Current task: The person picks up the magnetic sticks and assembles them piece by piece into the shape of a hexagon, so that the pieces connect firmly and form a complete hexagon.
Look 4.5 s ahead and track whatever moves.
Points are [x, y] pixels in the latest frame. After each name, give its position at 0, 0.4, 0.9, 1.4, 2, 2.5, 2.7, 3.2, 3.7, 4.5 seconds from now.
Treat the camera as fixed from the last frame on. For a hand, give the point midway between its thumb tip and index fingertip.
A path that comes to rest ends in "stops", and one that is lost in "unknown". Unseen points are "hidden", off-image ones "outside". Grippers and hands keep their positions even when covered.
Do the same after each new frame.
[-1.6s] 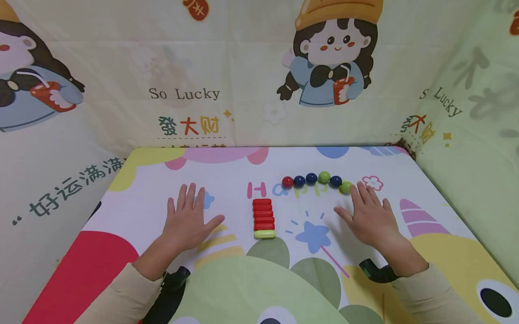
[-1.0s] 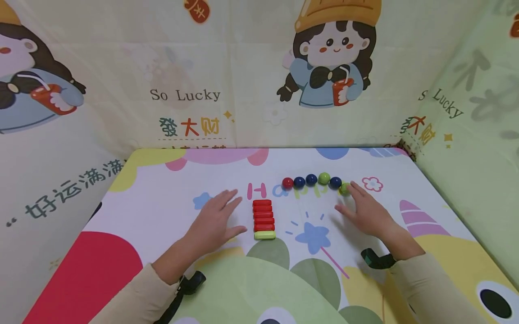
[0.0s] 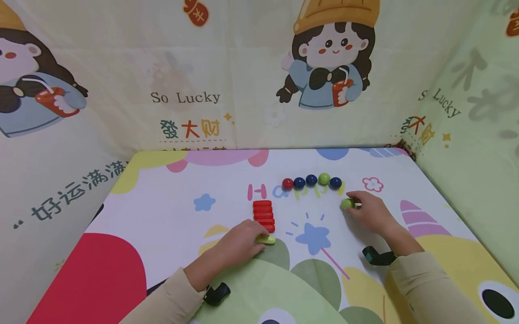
green magnetic stick: [266, 240] [270, 245] [292, 223] [311, 215] [319, 215] [319, 214] [320, 215] [323, 215] [328, 217] [328, 217]
green magnetic ball: [347, 205] [343, 209] [336, 213] [331, 216] [331, 216] [335, 216] [335, 215] [339, 215] [345, 216] [345, 217]
red magnetic ball: [288, 184] [288, 184] [288, 184] [288, 184] [288, 184] [288, 184] [288, 184] [288, 184] [287, 183] [285, 198]
left hand: [266, 246] [271, 250] [295, 229] [314, 219] [321, 217] [314, 215] [314, 215] [299, 200] [290, 183] [288, 200]
right hand: [349, 203] [345, 209] [337, 213] [334, 217] [333, 217] [334, 218] [330, 217] [330, 217] [335, 220] [335, 219]

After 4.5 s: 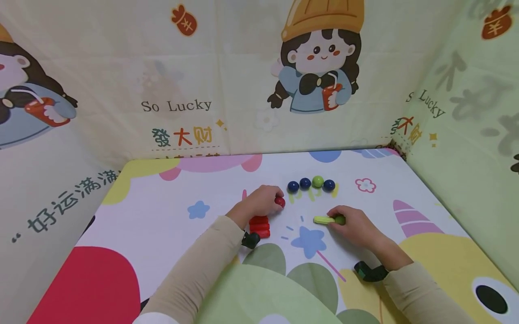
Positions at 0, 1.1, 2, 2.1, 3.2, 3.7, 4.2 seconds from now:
red magnetic ball: [280, 202] [303, 215] [306, 215] stops
red magnetic stick: [257, 209] [257, 209] hidden hidden [266, 203] [287, 212] [294, 215]
left hand: [283, 204] [308, 217] [279, 206] [273, 206] [265, 206] [287, 213] [294, 217]

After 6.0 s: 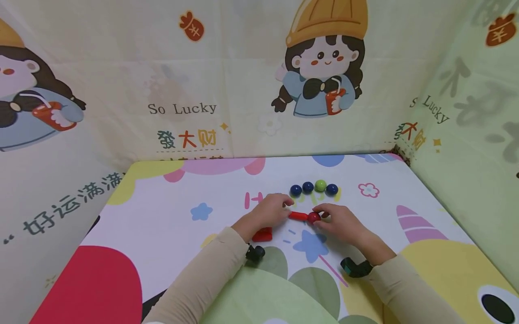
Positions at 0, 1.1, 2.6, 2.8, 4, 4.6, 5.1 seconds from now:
red magnetic ball: [314, 218] [326, 217] [330, 214] [329, 214] [331, 216] [338, 219] [337, 220]
red magnetic stick: [298, 216] [311, 213] [315, 212] [314, 212] [315, 213] [321, 214] [322, 214]
dark blue magnetic ball: [295, 191] [295, 191] [297, 208] [297, 209] [299, 210] [305, 208] [306, 208]
left hand: [294, 210] [299, 193] [301, 212] [302, 212] [287, 208] [259, 214] [259, 216]
right hand: [316, 219] [328, 219] [330, 216] stops

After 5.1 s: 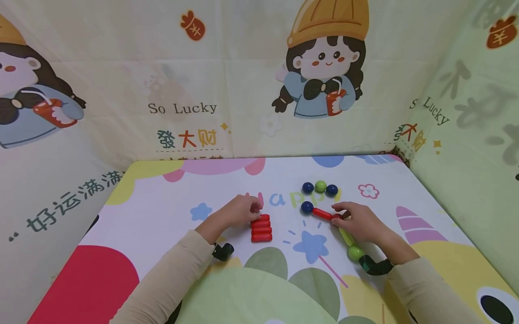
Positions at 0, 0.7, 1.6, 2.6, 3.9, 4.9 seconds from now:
green magnetic ball: [355, 253] [359, 251] [363, 251] [359, 253] [347, 256] [333, 254]
red magnetic stick: [261, 217] [267, 211] [287, 213] [293, 214] [299, 208] [302, 206]
left hand: [259, 217] [266, 214] [287, 215] [292, 216] [298, 209] [303, 208]

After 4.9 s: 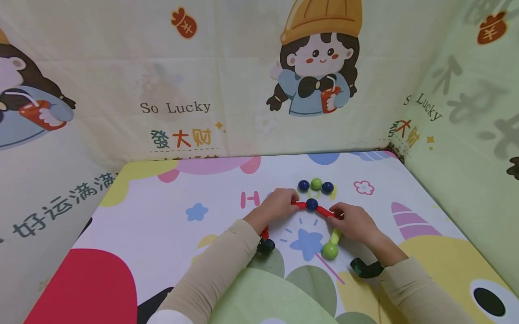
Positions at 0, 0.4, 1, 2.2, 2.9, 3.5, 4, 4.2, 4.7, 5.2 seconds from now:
green magnetic stick: [335, 236] [333, 236] [330, 239] [331, 246] stops
green magnetic ball: [330, 251] [326, 250] [318, 250] [314, 253] stops
red magnetic ball: [338, 216] [339, 217] [341, 220] [346, 240] stops
red magnetic stick: [325, 212] [326, 212] [328, 215] [337, 228] stops
dark blue magnetic ball: [311, 205] [313, 205] [318, 205] [326, 210] [330, 212] stops
red magnetic stick: [298, 204] [299, 205] [303, 204] [312, 203] [315, 205] [315, 203] [314, 205] stops
dark blue magnetic ball: [303, 185] [303, 185] [303, 185] [303, 185] [304, 186] [297, 196] [297, 197] [298, 199] [298, 201] [299, 204]
left hand: [299, 206] [299, 206] [277, 203] [291, 195] [306, 187] [298, 196] [298, 198] [300, 200] [300, 203] [300, 206]

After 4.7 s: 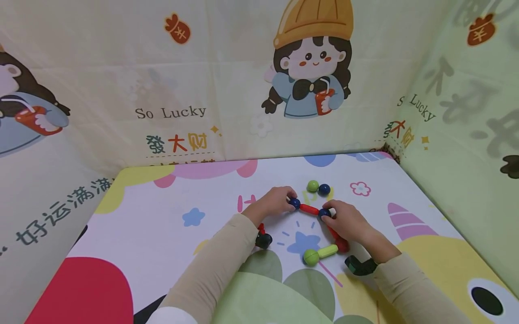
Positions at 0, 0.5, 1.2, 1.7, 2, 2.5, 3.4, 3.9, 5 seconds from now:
green magnetic stick: [328, 251] [327, 251] [327, 252] [325, 257] [325, 257] [324, 257] [309, 249] stops
green magnetic ball: [311, 257] [310, 256] [308, 256] [305, 256] [305, 256] [306, 256] [293, 239] stops
red magnetic ball: [343, 246] [343, 246] [343, 248] [343, 257] [343, 258] [343, 259] [327, 260] stops
red magnetic stick: [334, 232] [334, 232] [336, 233] [340, 240] [340, 242] [340, 241] [333, 244] stops
dark blue magnetic ball: [324, 214] [326, 213] [329, 215] [337, 222] stops
red magnetic stick: [309, 209] [311, 211] [314, 210] [323, 214] stops
dark blue magnetic ball: [294, 203] [295, 206] [298, 205] [309, 206] [311, 206] [310, 206] [318, 204] stops
red magnetic stick: [255, 226] [255, 226] [255, 226] [255, 226] [255, 226] [255, 226] [255, 226] [255, 226] [263, 212]
left hand: [296, 205] [297, 208] [298, 212] [291, 208] [291, 213] [308, 250] [297, 241] [265, 229] [263, 215]
right hand: [324, 215] [324, 216] [327, 217] [334, 223] [336, 226] [336, 225] [334, 231] [335, 231] [328, 225]

